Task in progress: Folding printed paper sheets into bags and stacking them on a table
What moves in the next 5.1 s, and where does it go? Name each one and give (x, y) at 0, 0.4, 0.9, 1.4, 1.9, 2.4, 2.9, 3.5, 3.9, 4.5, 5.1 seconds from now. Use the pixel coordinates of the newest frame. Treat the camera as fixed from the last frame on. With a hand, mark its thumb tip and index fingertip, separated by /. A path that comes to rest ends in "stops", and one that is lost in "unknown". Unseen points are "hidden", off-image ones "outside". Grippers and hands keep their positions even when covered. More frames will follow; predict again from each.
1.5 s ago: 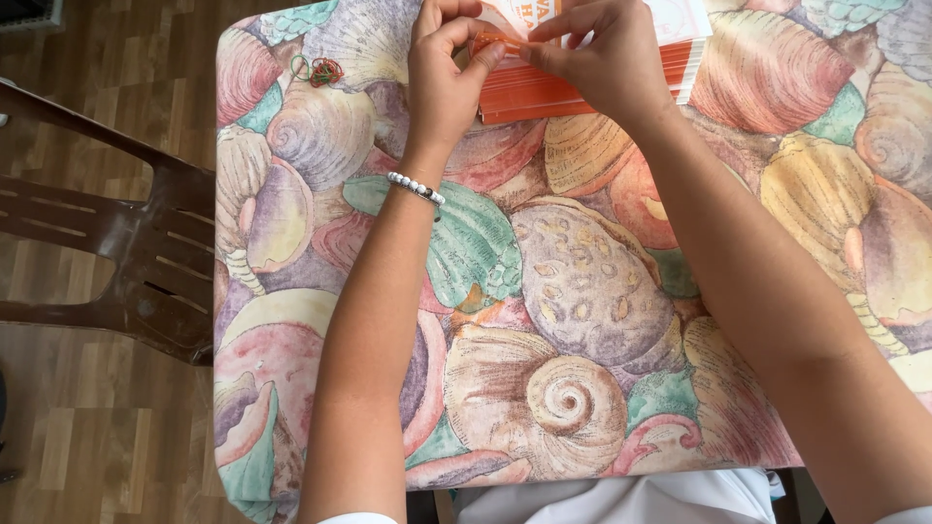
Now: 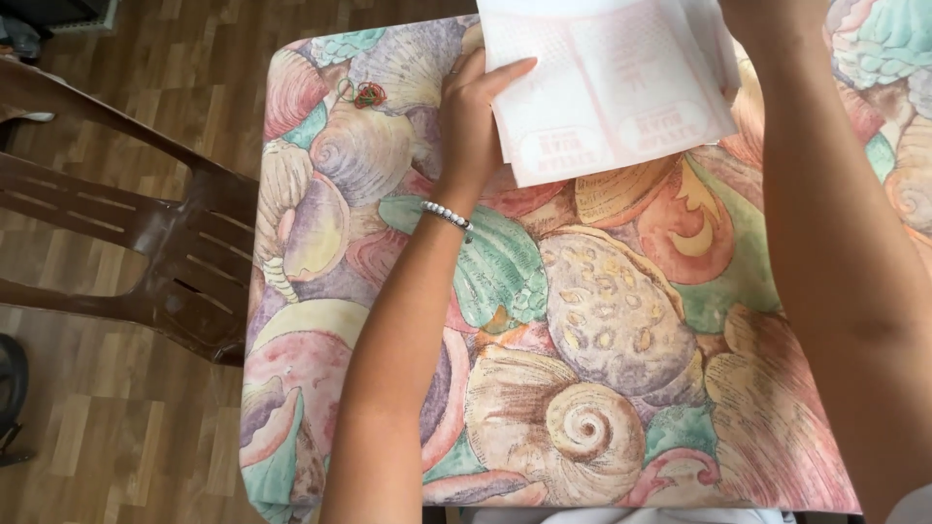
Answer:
white and orange printed paper sheets: (600, 80) (656, 107) (739, 156) (748, 170) (741, 175) (746, 158) (743, 159) (740, 160) (737, 161) (729, 160) (721, 160)
left hand: (523, 91)/(527, 58) (585, 93)/(591, 60) (639, 157)/(645, 123) (650, 165)/(637, 129) (638, 160)/(633, 143) (629, 157)/(637, 153) (624, 156)/(627, 161) (621, 155)/(619, 175) (617, 157)/(608, 187) (624, 163)/(630, 144) (621, 168)/(629, 139)
right hand: outside (737, 72)/(748, 33) (817, 184)/(862, 149) (818, 192)/outside (805, 188)/outside (838, 182)/outside (839, 186)/(928, 129) (838, 185)/(917, 136) (831, 181)/(893, 136) (818, 187)/(844, 159) (806, 192)/(834, 159)

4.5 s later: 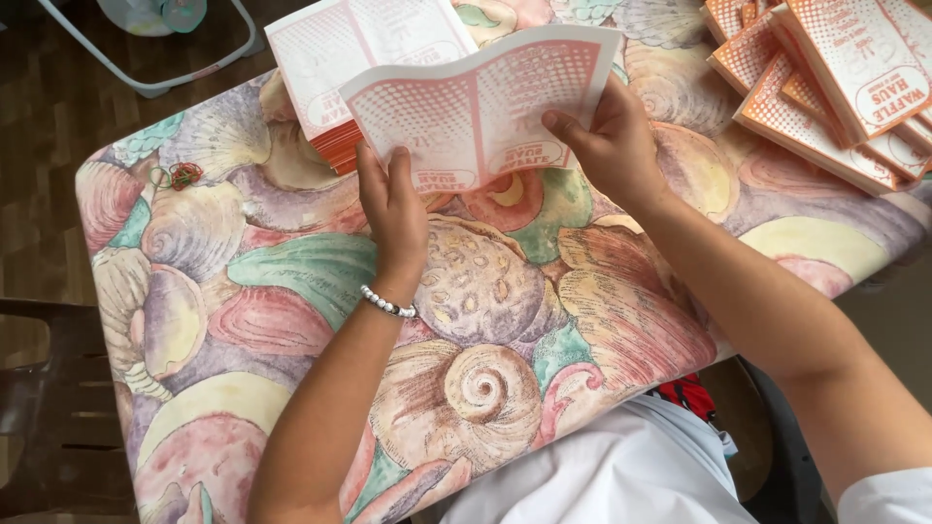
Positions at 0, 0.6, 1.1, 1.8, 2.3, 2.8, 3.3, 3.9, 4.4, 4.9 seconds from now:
white and orange printed paper sheets: (475, 116) (472, 119) (473, 119) (478, 120) (481, 138) (514, 240) (516, 271) stops
left hand: (394, 149)/(397, 132) (395, 154)/(395, 128) (389, 155)/(395, 142) (395, 159)/(406, 160) (401, 159)/(413, 162) (424, 270)/(437, 256) (415, 231)/(414, 222) (416, 237)/(418, 236) (414, 240)/(422, 227) (424, 231)/(414, 249)
right hand: (547, 114)/(554, 86) (547, 121)/(553, 89) (546, 121)/(551, 91) (549, 123)/(552, 97) (451, 124)/(492, 27) (478, 146)/(480, 159) (456, 217)/(455, 218) (471, 213)/(470, 213) (497, 219)/(467, 215) (500, 225)/(468, 221)

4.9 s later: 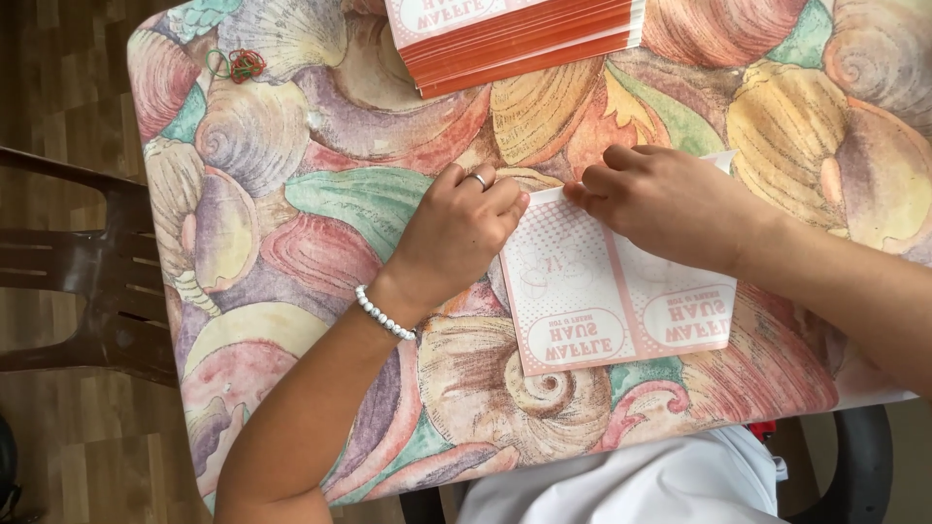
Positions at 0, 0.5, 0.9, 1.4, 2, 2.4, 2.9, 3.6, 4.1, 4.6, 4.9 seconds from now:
left hand: (524, 196)/(505, 214) (530, 199)/(510, 211) (531, 204)/(508, 218) (504, 223)/(536, 173) (525, 234)/(535, 197) (526, 239)/(533, 203) (511, 231)/(550, 193) (519, 230)/(552, 194) (527, 230)/(554, 192) (531, 228)/(571, 188) (535, 231)/(560, 192)
right hand: (612, 202)/(572, 188) (611, 198)/(557, 188) (607, 197)/(548, 188) (608, 203)/(552, 192) (639, 191)/(623, 189) (706, 180)/(665, 177) (725, 181)/(681, 164) (726, 183)/(657, 168) (723, 183)/(689, 172) (605, 201)/(604, 205) (689, 188)/(696, 194)

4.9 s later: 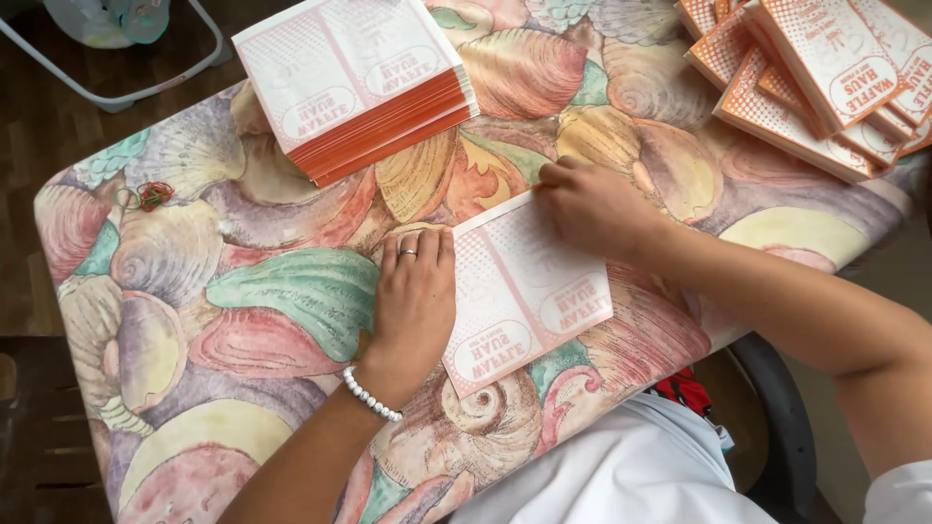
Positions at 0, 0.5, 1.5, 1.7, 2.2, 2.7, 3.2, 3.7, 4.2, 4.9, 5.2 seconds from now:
white and orange printed paper sheets: (513, 288) (509, 286) (509, 284) (539, 252) (535, 168) (508, 189) (521, 304) (509, 300) stops
left hand: (434, 270)/(446, 234) (437, 269)/(452, 234) (512, 237)/(500, 217) (523, 208)/(521, 192) (467, 178)/(468, 168) (467, 188)/(474, 187) (388, 278)/(381, 259) (428, 307)/(397, 268) (431, 307)/(398, 260) (429, 308)/(394, 264) (430, 307)/(401, 258)
right hand: (547, 208)/(555, 211) (520, 223)/(520, 223) (552, 188)/(539, 177) (620, 104)/(586, 111) (620, 10)/outside (416, 98)/(424, 102) (409, 245)/(398, 242) (415, 254)/(412, 250) (421, 258)/(425, 257) (453, 248)/(463, 250) (456, 248)/(468, 253)

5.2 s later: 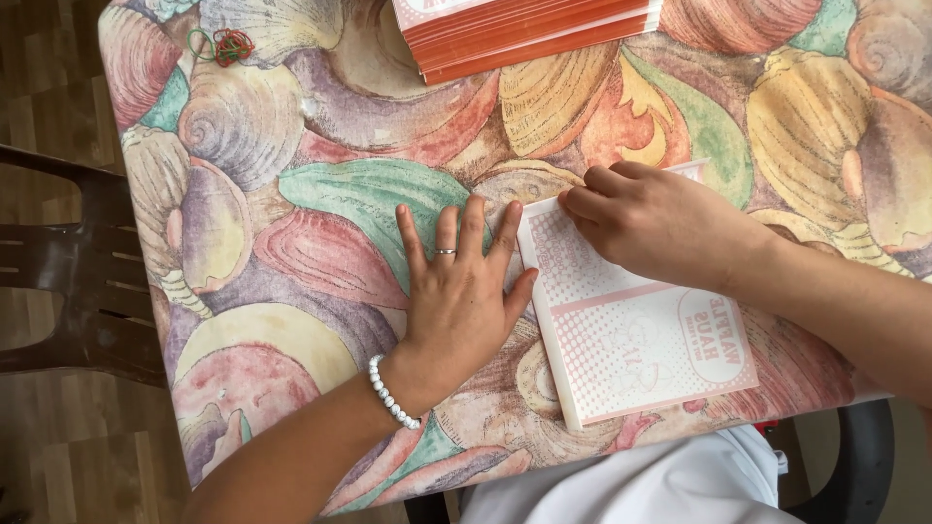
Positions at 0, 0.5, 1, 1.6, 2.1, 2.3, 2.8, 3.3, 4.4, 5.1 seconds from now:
left hand: (534, 271)/(515, 204) (535, 267)/(516, 201) (537, 268)/(514, 206) (542, 270)/(515, 193) (540, 273)/(525, 196) (542, 276)/(547, 208) (546, 264)/(561, 202) (563, 253)/(561, 201) (563, 255)/(574, 193) (572, 251)/(591, 194)
right hand: (586, 209)/(597, 218) (592, 218)/(550, 198) (592, 218)/(548, 199) (582, 222)/(530, 204) (583, 221)/(552, 200) (588, 211)/(593, 217) (603, 202)/(599, 205) (693, 184)/(673, 188) (687, 200)/(635, 178) (697, 189)/(650, 180)

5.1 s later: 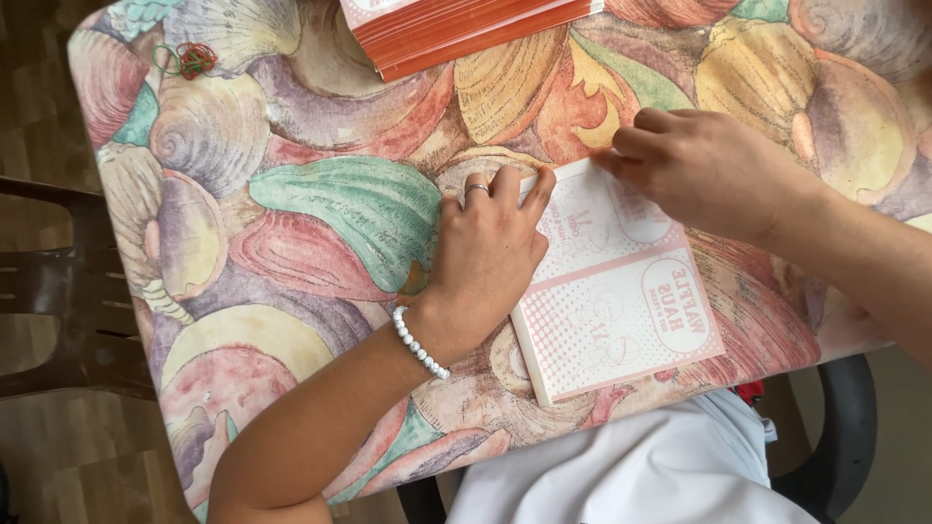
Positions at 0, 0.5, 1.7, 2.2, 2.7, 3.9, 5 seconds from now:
white and orange printed paper sheets: (606, 268) (599, 265) (597, 258) (618, 118) (611, 186) (659, 211) (638, 213)
left hand: (531, 228)/(542, 171) (531, 229)/(535, 174) (504, 184)/(489, 184) (511, 171)/(516, 140) (490, 164)/(498, 145) (664, 207)/(665, 105) (606, 194)/(582, 169)
right hand: (648, 159)/(602, 154) (596, 178)/(575, 175) (649, 133)/(643, 85) (659, 118)/(674, 79) (661, 145)/(659, 124) (621, 197)/(659, 63) (657, 205)/(667, 135)

